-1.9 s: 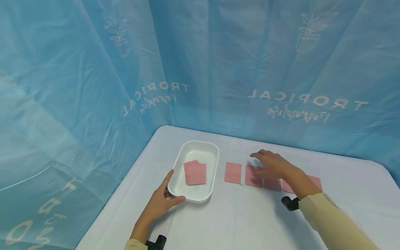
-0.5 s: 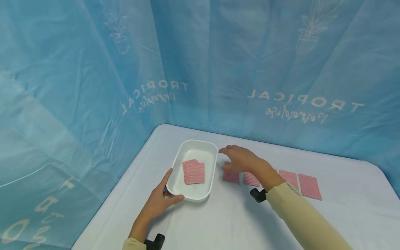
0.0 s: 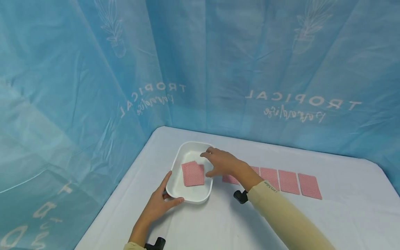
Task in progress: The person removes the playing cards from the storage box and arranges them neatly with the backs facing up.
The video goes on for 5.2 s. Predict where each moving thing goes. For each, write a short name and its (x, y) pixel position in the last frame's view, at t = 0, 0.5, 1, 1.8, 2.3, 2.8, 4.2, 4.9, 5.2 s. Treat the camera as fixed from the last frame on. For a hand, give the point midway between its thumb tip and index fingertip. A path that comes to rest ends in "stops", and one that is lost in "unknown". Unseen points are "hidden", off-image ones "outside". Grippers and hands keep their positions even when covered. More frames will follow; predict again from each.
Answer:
red-backed playing card: (195, 175) (195, 175) (193, 176) (192, 175) (194, 175) (196, 174) (202, 166) (209, 161) (214, 162)
right hand: (205, 165) (196, 172) (193, 176) (193, 176) (195, 176) (194, 176) (201, 165) (209, 162) (213, 161)

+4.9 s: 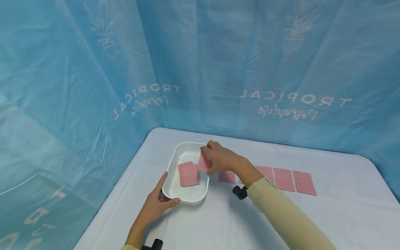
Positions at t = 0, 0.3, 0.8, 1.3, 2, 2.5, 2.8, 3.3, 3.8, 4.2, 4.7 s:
red-backed playing card: (204, 161) (208, 162) (219, 162) (229, 165) (245, 167) (257, 169) (265, 171) (277, 172) (287, 174) (296, 175) (308, 178)
right hand: (204, 162) (208, 161) (219, 163) (229, 164) (245, 167) (257, 169) (266, 171) (277, 172) (287, 174) (295, 177) (307, 181)

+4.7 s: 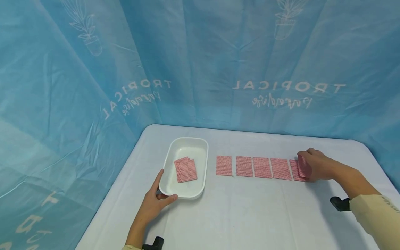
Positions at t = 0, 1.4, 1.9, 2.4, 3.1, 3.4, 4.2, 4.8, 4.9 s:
red-backed playing card: (304, 167) (320, 173) stops
right hand: (303, 170) (319, 177) (304, 171) (292, 164) (277, 160) (266, 159) (240, 157) (219, 159) (216, 159)

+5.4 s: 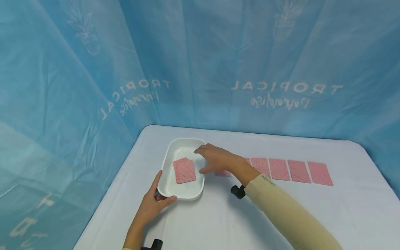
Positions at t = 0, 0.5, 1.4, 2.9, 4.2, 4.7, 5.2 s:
right hand: (198, 162) (191, 166) (185, 170) (183, 173) (187, 171) (188, 168) (190, 168)

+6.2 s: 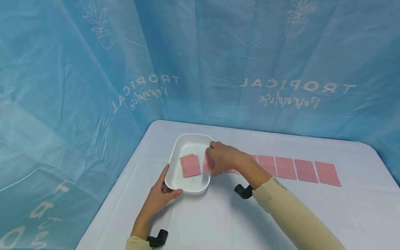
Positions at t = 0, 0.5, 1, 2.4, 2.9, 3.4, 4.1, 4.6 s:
red-backed playing card: (209, 164) (217, 168) (222, 175) (224, 185) (227, 187) stops
right hand: (210, 166) (218, 170) (224, 177) (224, 186) (217, 175) (206, 164) (192, 166) (186, 168)

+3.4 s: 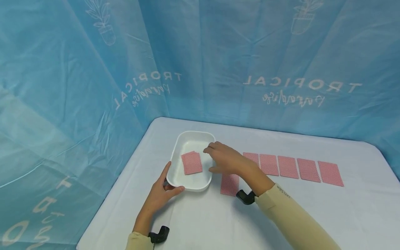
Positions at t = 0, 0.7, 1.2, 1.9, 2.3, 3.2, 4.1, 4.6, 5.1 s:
red-backed playing card: (192, 164) (192, 164) (188, 165) (188, 165) (189, 164) (192, 162) (195, 155) (196, 154) (201, 155)
right hand: (208, 162) (194, 164) (188, 165) (189, 164) (191, 168) (197, 168) (195, 160) (198, 156) (204, 158)

